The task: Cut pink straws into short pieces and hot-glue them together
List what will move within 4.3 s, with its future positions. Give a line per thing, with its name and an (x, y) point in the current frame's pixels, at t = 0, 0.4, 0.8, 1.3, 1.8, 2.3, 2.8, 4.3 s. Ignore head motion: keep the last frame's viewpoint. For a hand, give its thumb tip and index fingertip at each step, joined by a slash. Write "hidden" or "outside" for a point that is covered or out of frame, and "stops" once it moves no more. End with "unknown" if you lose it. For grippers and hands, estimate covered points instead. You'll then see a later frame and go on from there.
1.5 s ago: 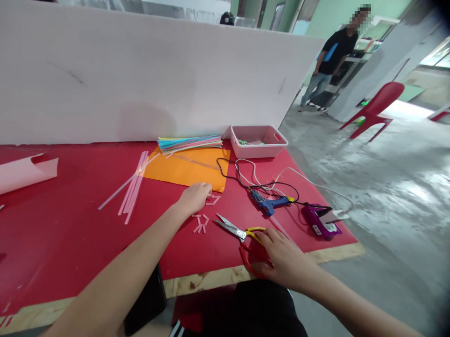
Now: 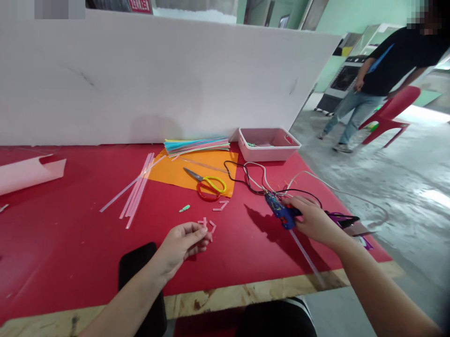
blue hot glue gun: (283, 212) (263, 196) (251, 213) (245, 219) (243, 221) (242, 221) (244, 222) (240, 219)
short pink straw piece: (205, 226) (211, 224) (212, 223) (217, 220) (217, 218) (218, 219) (219, 219) (218, 223)
left hand: (212, 228)/(205, 233) (215, 229)/(209, 232) (217, 229)/(208, 232) (223, 223)/(220, 232) (221, 225)/(219, 233) (221, 228)/(220, 233) (220, 225)/(220, 233) (220, 228)/(218, 236)
right hand: (289, 217)/(278, 206) (248, 202)/(248, 202) (244, 224)/(245, 223) (243, 226)/(245, 227) (245, 232)/(241, 229) (247, 233)/(241, 228) (248, 234)/(242, 227) (246, 228)/(242, 226)

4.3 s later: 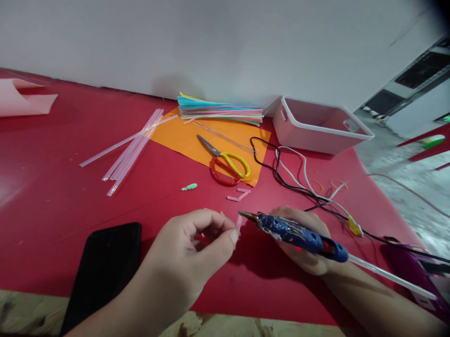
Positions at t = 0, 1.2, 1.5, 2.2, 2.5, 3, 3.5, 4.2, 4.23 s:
blue hot glue gun: (300, 236) (309, 240) (302, 248) (299, 248) (299, 249) (300, 247) (303, 244) (302, 238) (299, 236)
right hand: (279, 238)/(273, 234) (277, 236)/(277, 234) (279, 254)/(273, 242) (277, 249)/(271, 237) (278, 253)/(271, 240) (276, 247)/(272, 237) (277, 245)/(273, 236) (275, 237)/(272, 231) (275, 236)/(271, 229)

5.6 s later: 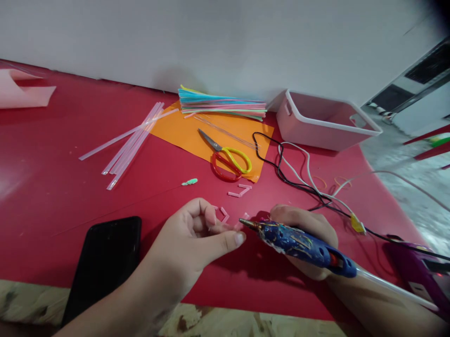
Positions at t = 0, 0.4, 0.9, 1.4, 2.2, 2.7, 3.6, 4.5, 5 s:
blue hot glue gun: (304, 246) (300, 242) (300, 239) (301, 239) (301, 242) (302, 240) (303, 237) (305, 234) (311, 238)
short pink straw piece: (243, 221) (244, 215) stops
left hand: (246, 236)/(211, 228) (241, 225)/(212, 227) (236, 221)/(216, 223) (243, 225)/(219, 212) (241, 224)/(219, 217) (241, 225)/(219, 218) (237, 224)/(215, 221) stops
right hand: (280, 248)/(274, 237) (276, 242)/(273, 233) (275, 240)/(274, 232) (276, 239)/(276, 231) (277, 242)/(274, 234) (277, 241)/(274, 232) (277, 236)/(274, 230) (278, 233)/(277, 230) (281, 234)/(280, 232)

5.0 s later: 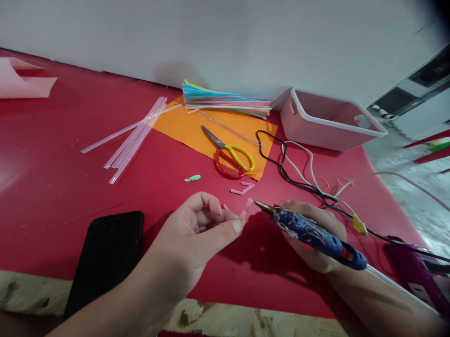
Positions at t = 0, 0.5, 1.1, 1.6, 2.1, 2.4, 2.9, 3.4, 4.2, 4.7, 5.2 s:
blue hot glue gun: (315, 236) (305, 244) (304, 243) (304, 238) (304, 234) (300, 223) (314, 234) (310, 246) (310, 245) (312, 239) (302, 246)
left hand: (242, 219)/(219, 219) (240, 221)/(206, 227) (242, 222)/(207, 228) (242, 222)/(206, 229) (242, 225)/(204, 229) (243, 229)/(205, 230) (224, 223)/(207, 250) (244, 221)/(210, 224) (243, 226)/(211, 228) (244, 225)/(208, 228) (243, 224)/(204, 225)
right hand: (284, 232)/(283, 230) (280, 245)/(276, 234) (279, 240)/(275, 232) (278, 235)/(274, 228) (279, 233)/(277, 226) (278, 225)/(275, 219) (283, 228)/(284, 225) (286, 241)/(279, 235) (284, 241)/(280, 234) (283, 233)/(282, 229) (279, 241)/(277, 235)

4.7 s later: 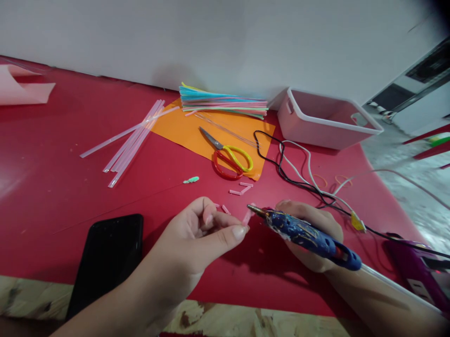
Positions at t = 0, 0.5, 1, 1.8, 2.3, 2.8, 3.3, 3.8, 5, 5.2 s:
blue hot glue gun: (309, 238) (300, 245) (303, 234) (297, 224) (313, 204) (319, 225) (321, 218) (321, 227) (297, 246) (299, 246)
short pink straw piece: (248, 215) (248, 211) (246, 216) (247, 212) (254, 225) (255, 236) (257, 236) (257, 242) (244, 208) (244, 209)
left hand: (242, 226)/(206, 229) (241, 225)/(203, 227) (238, 223)/(201, 229) (234, 224)/(200, 227) (229, 235)/(215, 245) (226, 243)/(228, 252) (243, 239)/(234, 239) (252, 248)/(251, 256) (237, 219)/(239, 230) (232, 222)/(237, 234)
right hand: (281, 233)/(280, 229) (278, 241)/(275, 235) (277, 233)/(276, 226) (274, 227)/(276, 219) (274, 207)/(277, 204) (265, 236)/(279, 225) (264, 232)/(280, 220) (265, 235)/(282, 229) (272, 243)/(274, 236) (272, 242)/(276, 236)

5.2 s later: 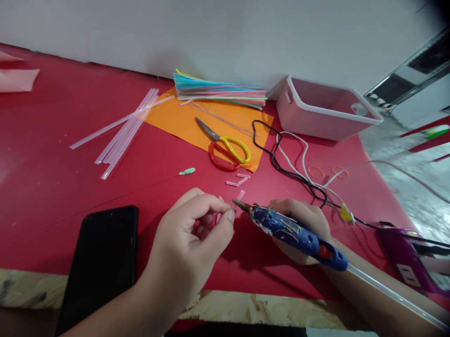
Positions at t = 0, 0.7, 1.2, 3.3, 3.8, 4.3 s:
blue hot glue gun: (294, 235) (300, 238) (304, 240) (308, 237) (310, 237) (312, 232)
left hand: (227, 212)/(232, 224) (232, 212)/(237, 224) (237, 216)/(240, 229) (229, 220)/(238, 231) stops

